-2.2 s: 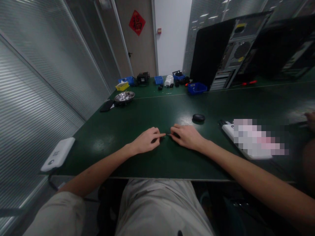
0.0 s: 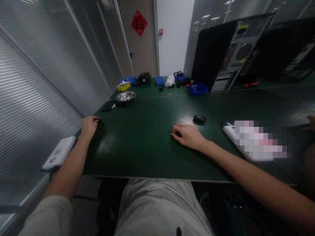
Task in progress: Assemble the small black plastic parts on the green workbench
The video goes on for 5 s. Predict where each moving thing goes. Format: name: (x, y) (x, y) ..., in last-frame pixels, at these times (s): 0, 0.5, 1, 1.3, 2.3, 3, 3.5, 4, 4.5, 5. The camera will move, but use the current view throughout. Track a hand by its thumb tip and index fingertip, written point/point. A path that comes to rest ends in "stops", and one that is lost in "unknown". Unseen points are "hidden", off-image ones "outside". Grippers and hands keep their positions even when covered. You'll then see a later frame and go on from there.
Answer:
small black plastic part: (99, 121) (99, 121) (99, 121) (99, 121) (99, 122) (100, 121) (100, 121) (100, 121) (131, 124) (163, 137)
left hand: (98, 120)/(100, 119) (98, 120)/(99, 120) (98, 120)/(98, 120) (98, 120)/(98, 120) (101, 121)/(99, 120) (100, 121)/(101, 120) (100, 120)/(100, 120) (101, 121)/(100, 120) (132, 125)/(132, 123) (163, 135)/(165, 135)

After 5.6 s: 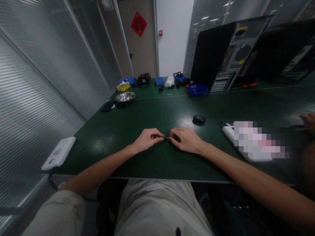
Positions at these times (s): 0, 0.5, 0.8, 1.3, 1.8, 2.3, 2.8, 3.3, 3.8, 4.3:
small black plastic part: (163, 138) (163, 138) (164, 138) (163, 137) (162, 138) (161, 138) (161, 139) (98, 121) stops
left hand: (164, 140)/(165, 138) (163, 140)/(165, 138) (163, 140)/(166, 137) (164, 140)/(167, 138) (161, 140)/(168, 136) (159, 142)/(167, 135) (157, 140)/(163, 138) (99, 122)/(100, 120) (96, 121)/(97, 119) (96, 120)/(98, 120)

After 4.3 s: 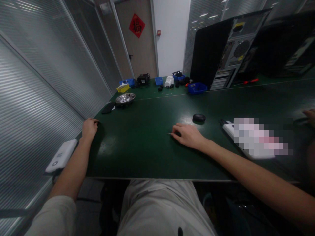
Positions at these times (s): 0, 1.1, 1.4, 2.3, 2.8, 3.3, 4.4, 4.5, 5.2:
small black plastic part: (98, 123) (98, 123) (98, 124) (99, 125) (99, 124) (114, 122) (161, 139) stops
small black tool with metal tip: (175, 134) (175, 134) (175, 134) (175, 134) (176, 134) (175, 134) (171, 138) stops
left hand: (97, 122)/(99, 122) (97, 123)/(97, 123) (97, 123)/(97, 124) (99, 123)/(98, 123) (100, 123)/(99, 123) (115, 121)/(114, 119) (160, 140)/(161, 138) (160, 140)/(162, 138) (162, 142)/(164, 140)
right hand: (173, 135)/(175, 135) (173, 135)/(175, 135) (173, 135)/(175, 135) (173, 135)/(174, 134) (173, 135)/(174, 135) (173, 135)/(174, 135) (168, 139)/(169, 140) (168, 140)/(169, 140) (166, 141)/(167, 141)

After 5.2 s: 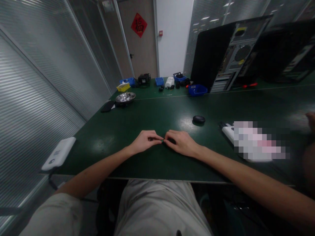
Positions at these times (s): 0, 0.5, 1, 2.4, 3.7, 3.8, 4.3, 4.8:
small black plastic part: (162, 141) (162, 140) (161, 142) (105, 121) (105, 121) (105, 121) (105, 121) (127, 120)
small black tool with metal tip: (170, 140) (172, 138) (175, 136) stops
left hand: (162, 143)/(164, 140) (161, 144)/(168, 137) (158, 144)/(163, 142) (105, 121)/(106, 119) (104, 121)/(106, 120) (104, 121)/(106, 120) (104, 121)/(104, 121) (126, 121)/(126, 120)
right hand: (166, 141)/(167, 142) (169, 139)/(169, 139) (172, 136)/(173, 136) stops

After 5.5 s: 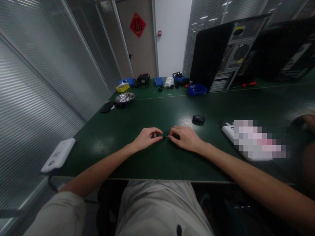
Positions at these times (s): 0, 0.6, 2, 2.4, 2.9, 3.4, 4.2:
small black plastic part: (162, 136) (163, 137) (162, 138) (163, 139) (164, 135) (100, 120) (99, 120)
left hand: (162, 138)/(163, 135) (163, 139)/(164, 138) (162, 140)/(168, 136) (162, 141)/(168, 138) (161, 136)/(166, 134) (101, 121)/(102, 119) (98, 120)/(99, 119)

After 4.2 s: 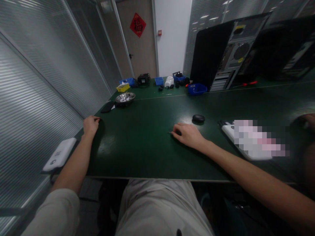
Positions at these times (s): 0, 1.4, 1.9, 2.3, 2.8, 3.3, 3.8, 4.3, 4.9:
small black plastic part: (99, 120) (100, 120) (98, 119) (99, 119) (100, 120) (159, 136) stops
small black tool with metal tip: (176, 132) (176, 133) (176, 133) (176, 132) (176, 132) (174, 134) (171, 136) stops
left hand: (99, 120)/(100, 119) (98, 121)/(100, 119) (97, 121)/(98, 119) (98, 121)/(98, 120) (100, 120)/(100, 119) (161, 138)/(161, 137) (161, 139)/(162, 134) (161, 139)/(163, 137) (161, 139)/(162, 137)
right hand: (173, 133)/(175, 134) (173, 134)/(175, 133) (173, 133)/(175, 134) (172, 133)/(174, 133) (172, 133)/(174, 133) (170, 134)/(172, 135) (168, 137)/(170, 138) stops

